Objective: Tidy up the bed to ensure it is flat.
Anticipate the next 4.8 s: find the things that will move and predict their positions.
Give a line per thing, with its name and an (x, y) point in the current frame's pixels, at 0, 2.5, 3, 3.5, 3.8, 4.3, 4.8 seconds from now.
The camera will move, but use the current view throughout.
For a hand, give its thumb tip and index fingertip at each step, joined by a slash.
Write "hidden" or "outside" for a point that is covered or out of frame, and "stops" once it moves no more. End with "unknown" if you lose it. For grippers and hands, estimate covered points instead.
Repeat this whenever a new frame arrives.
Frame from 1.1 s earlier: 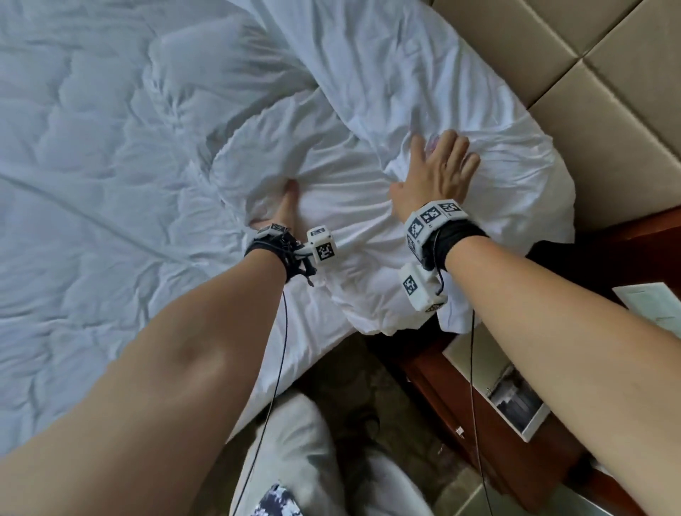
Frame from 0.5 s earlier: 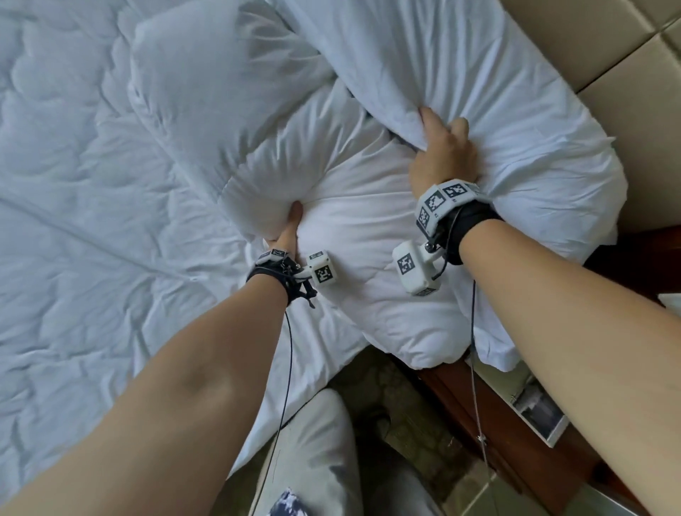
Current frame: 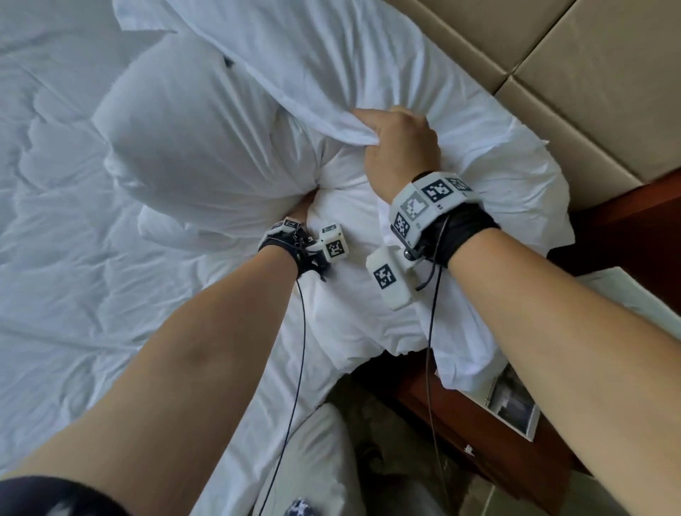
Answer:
white pillow in a smooth pillowcase: (426, 106) (318, 127) (338, 104) (319, 126) (354, 138) (404, 170) (412, 184)
soft crumpled white pillow: (298, 181) (242, 209) (269, 186) (240, 214) (257, 221) (285, 246) (274, 231)
left hand: (327, 199)/(311, 206) (174, 175)/(206, 207) (238, 159)/(248, 169) (200, 173)/(189, 200) (253, 230)/(236, 252) (301, 296)/(281, 311) (355, 272)/(366, 281)
right hand: (386, 143)/(358, 106) (199, 114)/(161, 93) (213, 92)/(184, 75) (241, 169)/(214, 112) (332, 229)/(300, 165) (414, 265)/(391, 221) (408, 270)/(375, 233)

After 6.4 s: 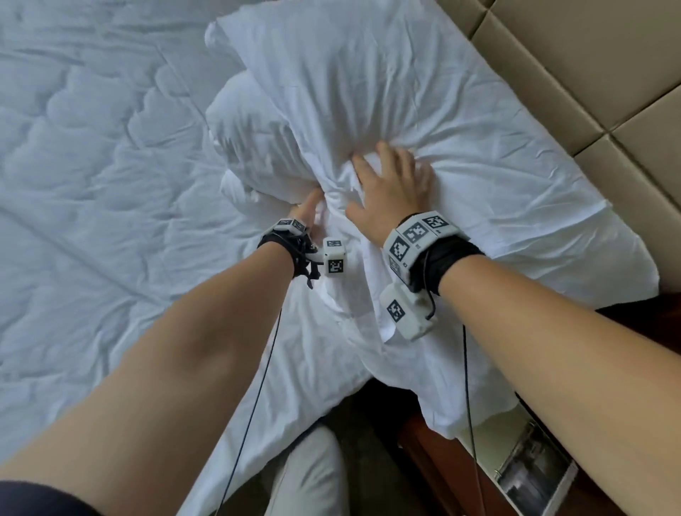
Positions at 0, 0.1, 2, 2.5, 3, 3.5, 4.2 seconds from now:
white pillow in a smooth pillowcase: (442, 165) (440, 162) (415, 135) (424, 127) (409, 150) (420, 149) (427, 178)
soft crumpled white pillow: (314, 207) (307, 206) hidden hidden (307, 258) (362, 291) hidden
right hand: (347, 198)/(358, 154) (337, 196)/(355, 144) (295, 94)/(284, 60) (273, 84)/(256, 63) (268, 123)/(273, 93) (468, 185)/(452, 164) (541, 182)/(580, 154)

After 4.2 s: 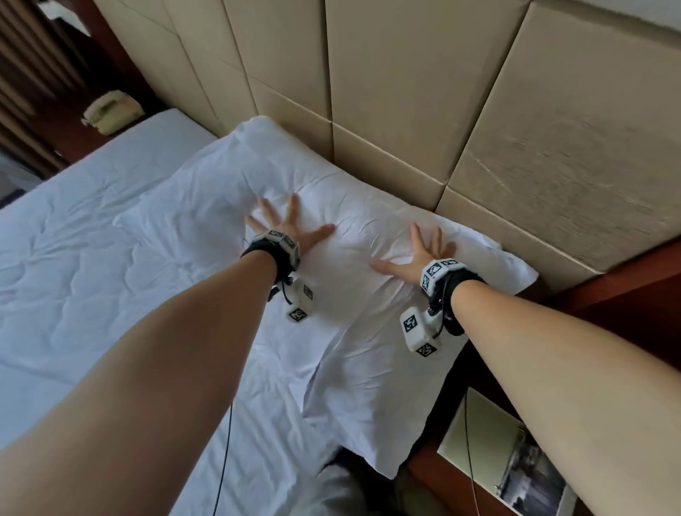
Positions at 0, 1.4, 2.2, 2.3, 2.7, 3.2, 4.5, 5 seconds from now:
white pillow in a smooth pillowcase: (340, 250) (302, 258) (310, 285) (310, 285) (310, 285) (310, 285) (310, 285) (307, 273)
left hand: (336, 225)/(295, 194) (270, 219)/(258, 205) (224, 217)/(200, 221) (228, 223)/(206, 228) (228, 224)/(207, 230) (249, 223)/(214, 228) (315, 272)/(268, 269) (315, 275)/(274, 272)
right hand: (371, 266)/(413, 221) (297, 229)/(306, 200) (236, 216)/(250, 187) (238, 220)/(253, 195) (239, 225)/(256, 200) (276, 229)/(291, 196) (337, 279)/(349, 238) (325, 284)/(339, 252)

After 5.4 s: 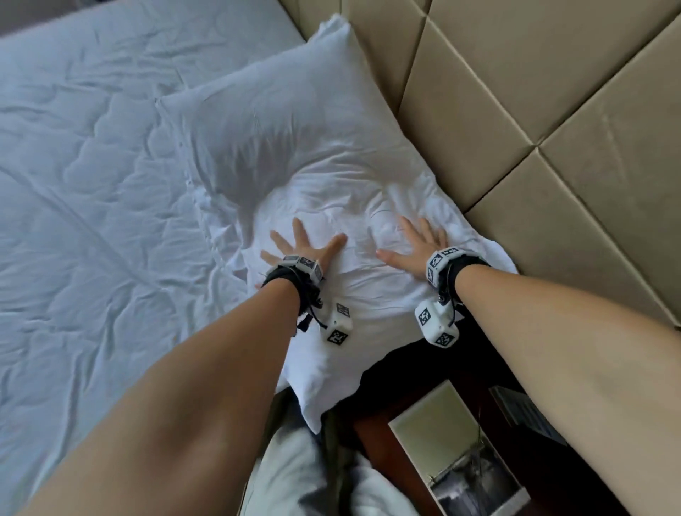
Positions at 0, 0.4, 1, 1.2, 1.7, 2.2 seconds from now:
left hand: (350, 235)/(301, 218) (352, 255)/(296, 236) (344, 258)/(298, 238) (337, 258)/(309, 242) (340, 152)/(338, 124) (334, 163)/(332, 134)
right hand: (371, 252)/(399, 218) (370, 267)/(404, 222) (362, 268)/(398, 233) (371, 269)/(397, 239) (341, 167)/(375, 155) (370, 200)/(406, 206)

